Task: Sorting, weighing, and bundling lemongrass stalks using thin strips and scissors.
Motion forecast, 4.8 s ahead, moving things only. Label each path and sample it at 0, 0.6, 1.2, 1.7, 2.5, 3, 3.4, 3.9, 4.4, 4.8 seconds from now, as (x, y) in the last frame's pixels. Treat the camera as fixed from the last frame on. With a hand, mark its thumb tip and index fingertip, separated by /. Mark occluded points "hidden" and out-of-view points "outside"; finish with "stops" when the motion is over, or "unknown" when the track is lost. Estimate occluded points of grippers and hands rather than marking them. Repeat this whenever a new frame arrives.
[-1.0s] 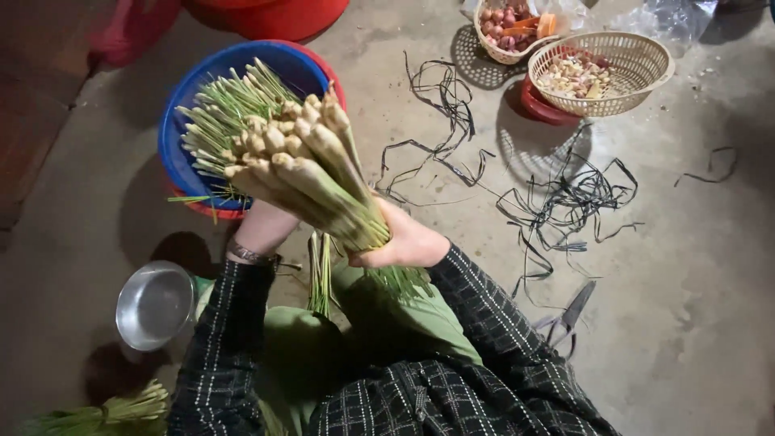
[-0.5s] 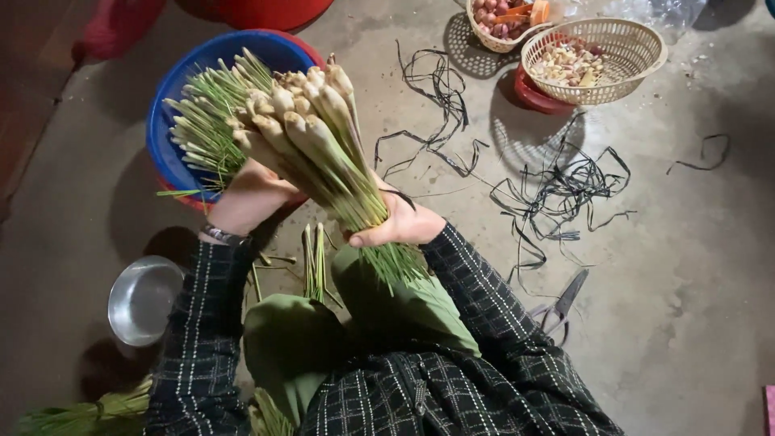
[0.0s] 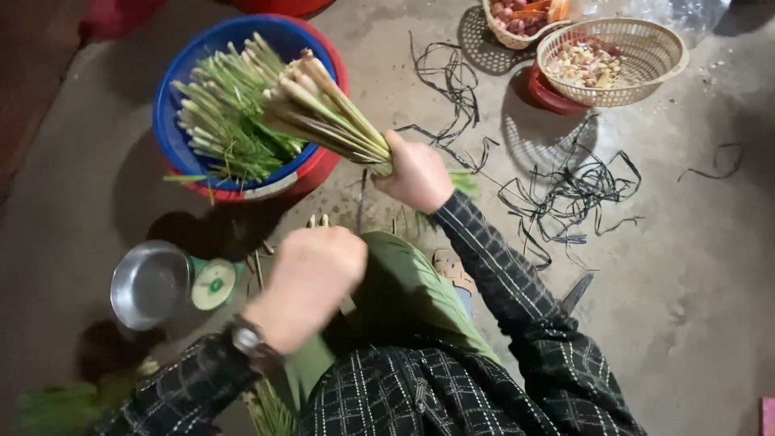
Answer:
bundle of lemongrass stalks: (363, 143) (364, 180) (350, 224) (341, 286) (318, 297) (331, 292) (332, 297) (351, 300) (339, 311) (340, 304)
thin black tying strip: (363, 191) (370, 204) (360, 229) (348, 295) (322, 318) (333, 310) (341, 304) (357, 306) (351, 321) (349, 314)
left hand: (344, 245)/(348, 257) (322, 240)/(333, 234) (341, 240)/(349, 252) (332, 322)/(344, 319) (321, 339)/(330, 342) (333, 340)/(335, 342) (329, 338)/(330, 339) (329, 337)/(329, 341) (330, 353)/(340, 367) (315, 358)/(324, 366)
right hand: (376, 184)/(386, 151) (363, 228)/(369, 194) (368, 236)/(369, 214) (370, 313)/(362, 292) (328, 338)/(326, 337) (358, 306)/(343, 296) (374, 326)/(357, 312) (389, 285)/(385, 284) (374, 298)/(372, 302) (374, 290)/(377, 285)

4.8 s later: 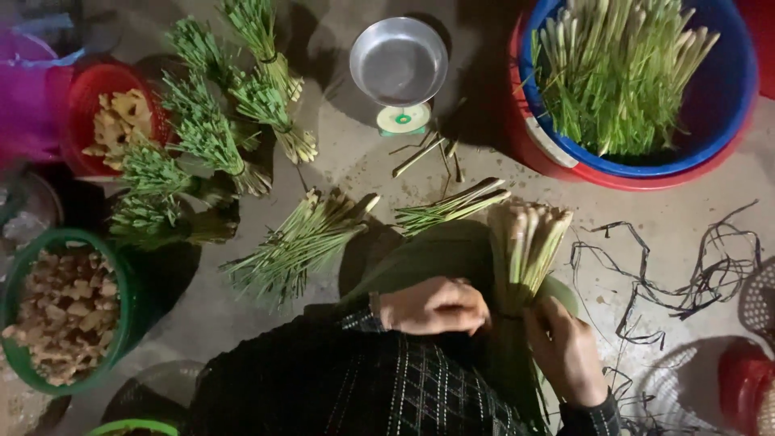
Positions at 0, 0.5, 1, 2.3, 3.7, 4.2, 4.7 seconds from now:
bundle of lemongrass stalks: (515, 303) (512, 294) (519, 290) (515, 284) (507, 292) (525, 267) (621, 240)
thin black tying strip: (511, 317) (507, 308) (516, 304) (495, 292) (500, 303) (518, 277) (580, 257)
left hand: (474, 318)/(466, 327) (490, 305)/(499, 306) (495, 309)/(511, 310) (488, 297)/(493, 288) (469, 283)/(469, 278) (510, 292)/(517, 257) (528, 287)/(560, 234)
right hand: (530, 319)/(536, 320) (518, 316)/(528, 323) (537, 295)/(536, 298) (503, 310)/(515, 310) (500, 317)/(514, 321) (522, 251)/(578, 193) (663, 269)/(668, 202)

